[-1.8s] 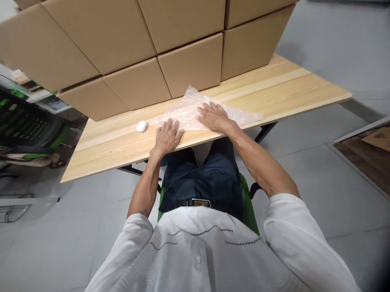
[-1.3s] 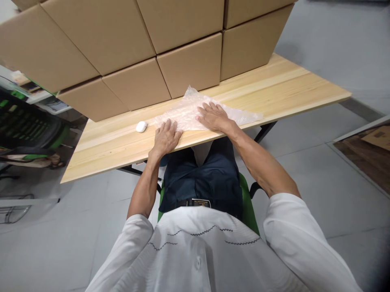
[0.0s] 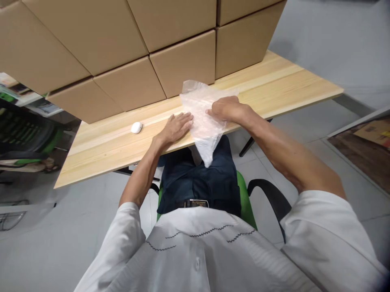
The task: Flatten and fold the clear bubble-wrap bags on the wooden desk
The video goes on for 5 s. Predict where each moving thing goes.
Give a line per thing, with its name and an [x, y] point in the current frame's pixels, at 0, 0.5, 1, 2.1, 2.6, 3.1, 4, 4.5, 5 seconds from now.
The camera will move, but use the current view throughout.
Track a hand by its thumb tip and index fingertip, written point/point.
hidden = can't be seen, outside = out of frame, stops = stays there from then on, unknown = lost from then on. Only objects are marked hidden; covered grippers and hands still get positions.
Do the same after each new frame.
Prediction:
clear pinkish bubble-wrap bag: [204, 118] [197, 115] [201, 113] [197, 117] [197, 117] [194, 119] stops
left hand: [191, 122]/[193, 117] [187, 113]/[194, 106] [198, 119]/[201, 109] [195, 129]/[200, 119] [191, 126]/[196, 121] [193, 128]/[193, 120] [192, 123]/[192, 128] [182, 125]/[180, 107] [181, 127]/[186, 118]

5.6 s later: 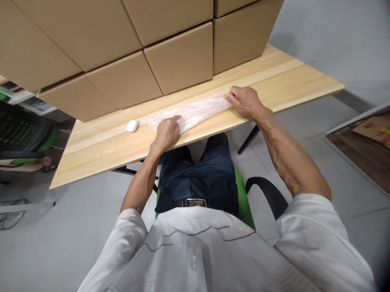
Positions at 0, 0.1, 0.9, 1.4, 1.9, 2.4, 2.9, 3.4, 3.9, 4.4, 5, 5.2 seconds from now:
left hand: [174, 125]/[179, 116] [173, 126]/[180, 117] [171, 127]/[175, 123] [171, 128]/[175, 125] [171, 129]/[174, 127] [171, 129]/[173, 127] [171, 128]/[174, 128] [193, 119]/[194, 105] [198, 124]/[197, 112] [200, 125]/[197, 112] [197, 127]/[196, 113] [193, 129]/[188, 117]
right hand: [224, 96]/[227, 101] [224, 99]/[227, 104] [227, 98]/[231, 107] [231, 98]/[230, 102] [224, 96]/[234, 100] [183, 127]/[179, 109] [201, 116]/[201, 106] [205, 117]/[205, 106] [205, 118]/[204, 106] [223, 110]/[227, 99] [189, 119]/[187, 111] [190, 121]/[188, 112]

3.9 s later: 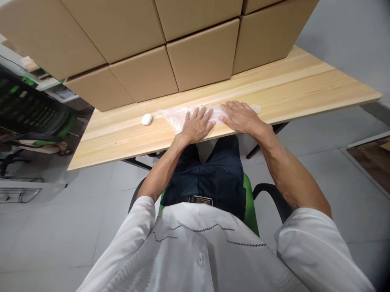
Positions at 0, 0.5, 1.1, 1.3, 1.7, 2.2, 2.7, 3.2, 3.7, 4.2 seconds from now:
clear pinkish bubble-wrap bag: [204, 117] [204, 118] [204, 116] [203, 115] [205, 115] [209, 117] [212, 117] stops
left hand: [211, 123]/[211, 110] [213, 123]/[211, 111] [210, 125]/[209, 111] [206, 128]/[201, 115] [198, 129]/[191, 118] [210, 138]/[201, 122] [198, 134]/[192, 121] [188, 140]/[188, 129] [178, 146]/[185, 133] [180, 141]/[185, 141]
right hand: [219, 117]/[219, 105] [238, 110]/[243, 99] [203, 117]/[201, 109] [203, 119]/[201, 110] [203, 121]/[204, 108] [215, 116]/[214, 103] [208, 127]/[203, 119] [205, 138]/[198, 126] [203, 138]/[200, 129] [206, 144]/[198, 131]

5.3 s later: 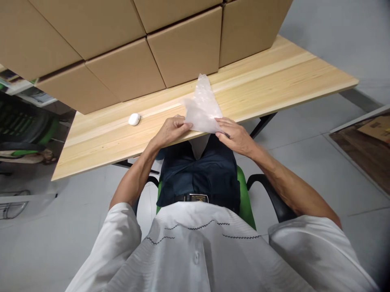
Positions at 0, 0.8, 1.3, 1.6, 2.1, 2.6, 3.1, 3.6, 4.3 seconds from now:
left hand: [196, 124]/[182, 132] [190, 124]/[197, 109] [192, 123]/[196, 120] [193, 124]/[196, 121] [192, 125]/[196, 121] [210, 119]/[211, 107] [210, 117]/[206, 104] [206, 118]/[204, 105] [203, 120]/[202, 107]
right hand: [216, 133]/[208, 133] [219, 126]/[216, 131] [221, 126]/[221, 131] [215, 124]/[210, 118] [197, 125]/[194, 112] [195, 125]/[188, 115] [196, 128]/[188, 110] [211, 137]/[211, 111] [209, 133]/[200, 118]

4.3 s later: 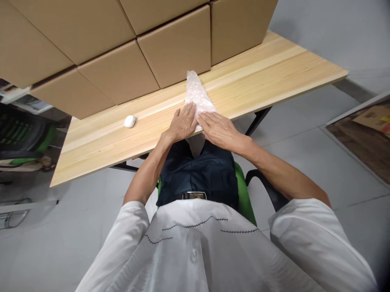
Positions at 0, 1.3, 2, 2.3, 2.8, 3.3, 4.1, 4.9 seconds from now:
left hand: [198, 119]/[196, 106] [197, 118]/[194, 107] [202, 121]/[199, 113] [201, 119]/[200, 112] [214, 108]/[215, 102] unknown
right hand: [203, 132]/[194, 117] [207, 129]/[198, 120] [229, 98]/[224, 96] [206, 109]/[202, 95] [195, 116]/[190, 102] [198, 115]/[195, 102] stops

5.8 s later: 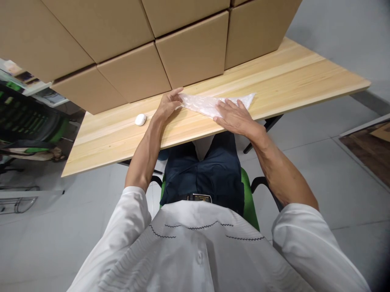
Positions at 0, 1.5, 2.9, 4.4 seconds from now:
left hand: [186, 100]/[185, 89] [226, 102]/[226, 92] [191, 107]/[189, 100] [198, 118]/[201, 115]

